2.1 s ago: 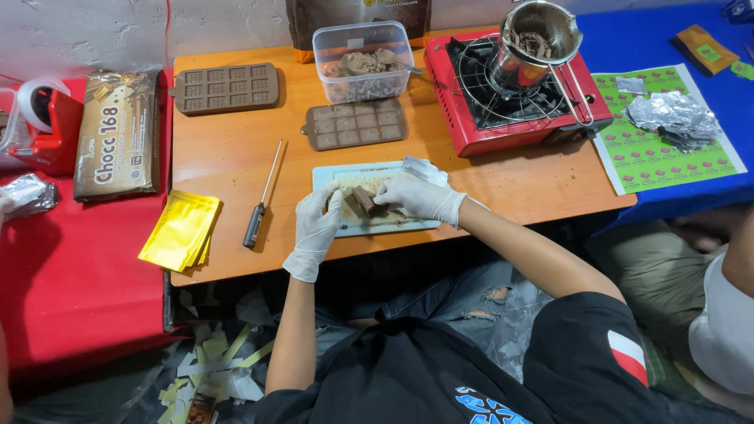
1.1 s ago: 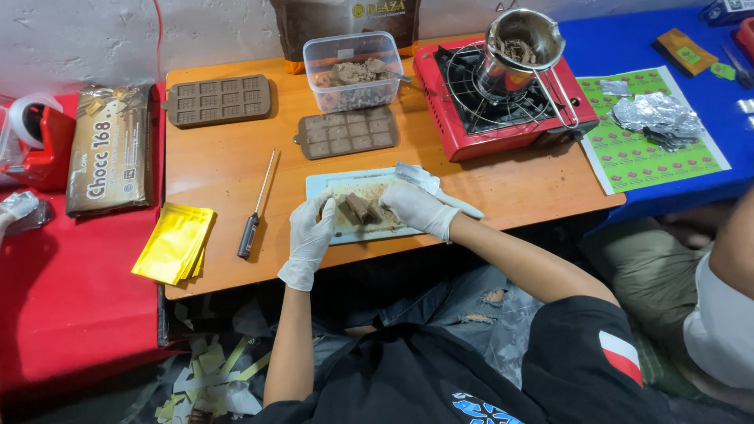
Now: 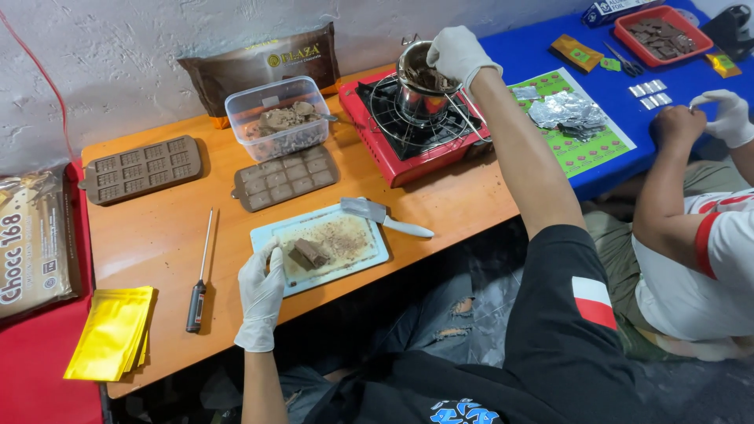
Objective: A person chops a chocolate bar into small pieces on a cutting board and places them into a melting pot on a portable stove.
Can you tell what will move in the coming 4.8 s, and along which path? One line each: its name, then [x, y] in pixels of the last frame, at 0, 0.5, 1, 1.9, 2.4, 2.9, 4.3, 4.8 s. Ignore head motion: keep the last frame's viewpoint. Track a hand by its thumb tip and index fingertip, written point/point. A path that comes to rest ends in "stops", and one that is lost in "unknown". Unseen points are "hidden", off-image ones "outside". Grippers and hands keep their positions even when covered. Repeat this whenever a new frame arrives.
small cleaver with white handle: [383, 218] [383, 218] [383, 218] [383, 218] [383, 218] [383, 218] [382, 214] [345, 243]
left hand: [280, 254]/[276, 240] [281, 255]/[277, 241] [282, 252]/[282, 242] [284, 253]/[285, 242] [285, 252]/[285, 242] [284, 254]/[284, 243] [323, 267]/[294, 243] [326, 262]/[295, 238]
right hand: [449, 60]/[430, 62] [440, 59]/[430, 54] [519, 116]/[526, 121] [507, 141]/[505, 145] [507, 142]/[506, 147] [505, 142]/[505, 146] [392, 231]/[386, 215] [353, 259]/[338, 235]

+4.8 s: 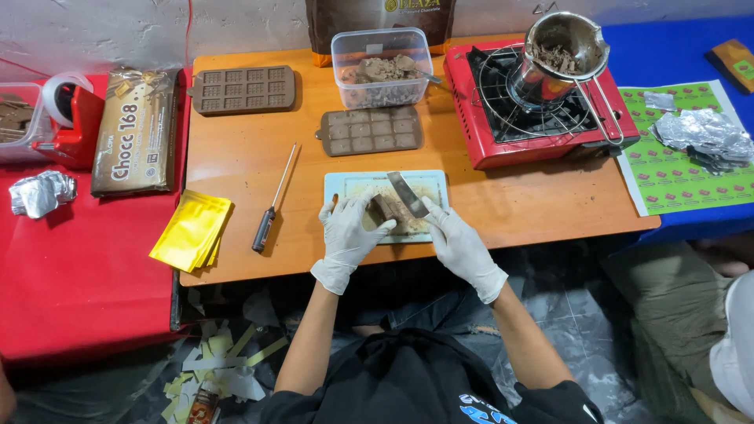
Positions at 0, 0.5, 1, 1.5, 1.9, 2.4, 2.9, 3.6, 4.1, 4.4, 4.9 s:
small cleaver with white handle: [419, 210] [406, 210] [398, 211] [398, 210] [398, 210] [396, 211] [396, 213] [395, 207] [395, 208] [396, 210] [401, 223]
right hand: [429, 227]/[422, 199] [424, 233]/[410, 202] [419, 240]/[405, 207] [419, 239]/[405, 206] [419, 239]/[405, 206] [420, 238]/[397, 209] [421, 240]/[400, 210] [413, 231]/[399, 201] [411, 231]/[398, 200] [413, 233]/[399, 203] [419, 245]/[406, 215]

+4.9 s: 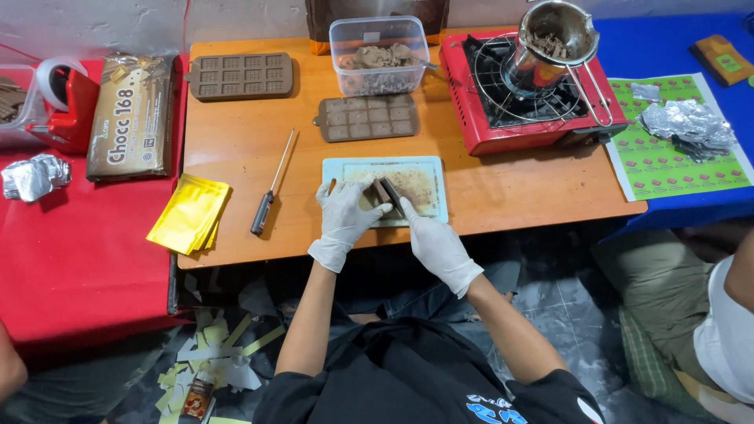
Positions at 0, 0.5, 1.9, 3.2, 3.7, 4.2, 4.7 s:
small cleaver with white handle: [398, 205] [427, 190] [394, 195] [391, 195] [407, 193] [396, 194] [393, 195]
right hand: [416, 228]/[402, 198] [437, 195]/[433, 173] [413, 224]/[400, 191] [410, 221]/[395, 189] [417, 209]/[409, 180] [411, 217]/[399, 185] [410, 222]/[397, 189]

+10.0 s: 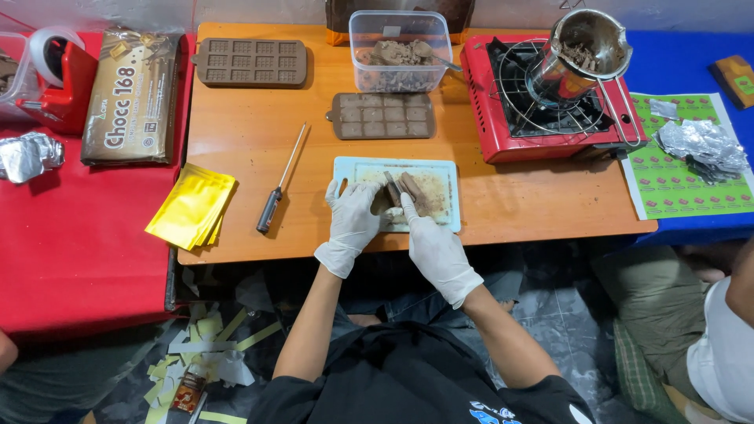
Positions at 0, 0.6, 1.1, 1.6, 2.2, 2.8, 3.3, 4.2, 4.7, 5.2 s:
small cleaver with white handle: [401, 199] [401, 200] [398, 192] [401, 198] [404, 201] [401, 195] [429, 198] [401, 201] stops
right hand: [420, 227]/[403, 194] [422, 231]/[404, 195] [417, 222]/[401, 178] [419, 228]/[406, 191] [421, 232]/[410, 199] [413, 209]/[405, 179] [436, 207]/[430, 177] [416, 231]/[407, 196] [420, 236]/[405, 199] [419, 225]/[406, 192]

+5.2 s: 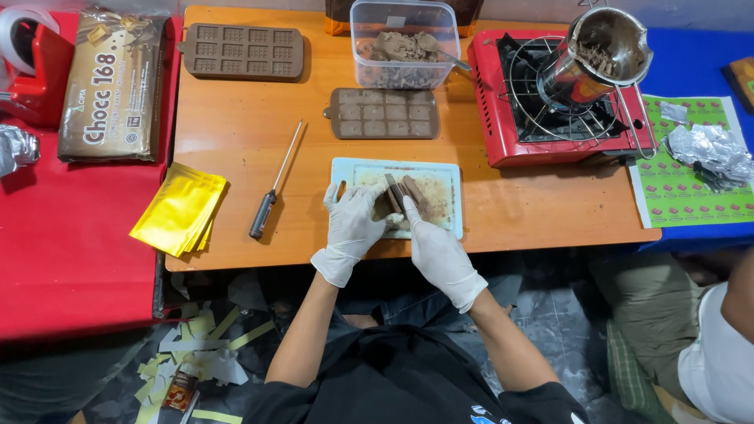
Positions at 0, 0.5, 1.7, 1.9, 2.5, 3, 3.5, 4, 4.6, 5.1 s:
right hand: [419, 231]/[406, 196] [414, 231]/[405, 195] [417, 239]/[409, 205] [419, 238]/[412, 203] [422, 241]/[408, 204] [424, 240]/[410, 202] [419, 234]/[408, 198] [429, 226]/[421, 192] [422, 238]/[413, 203] [420, 237]/[412, 203]

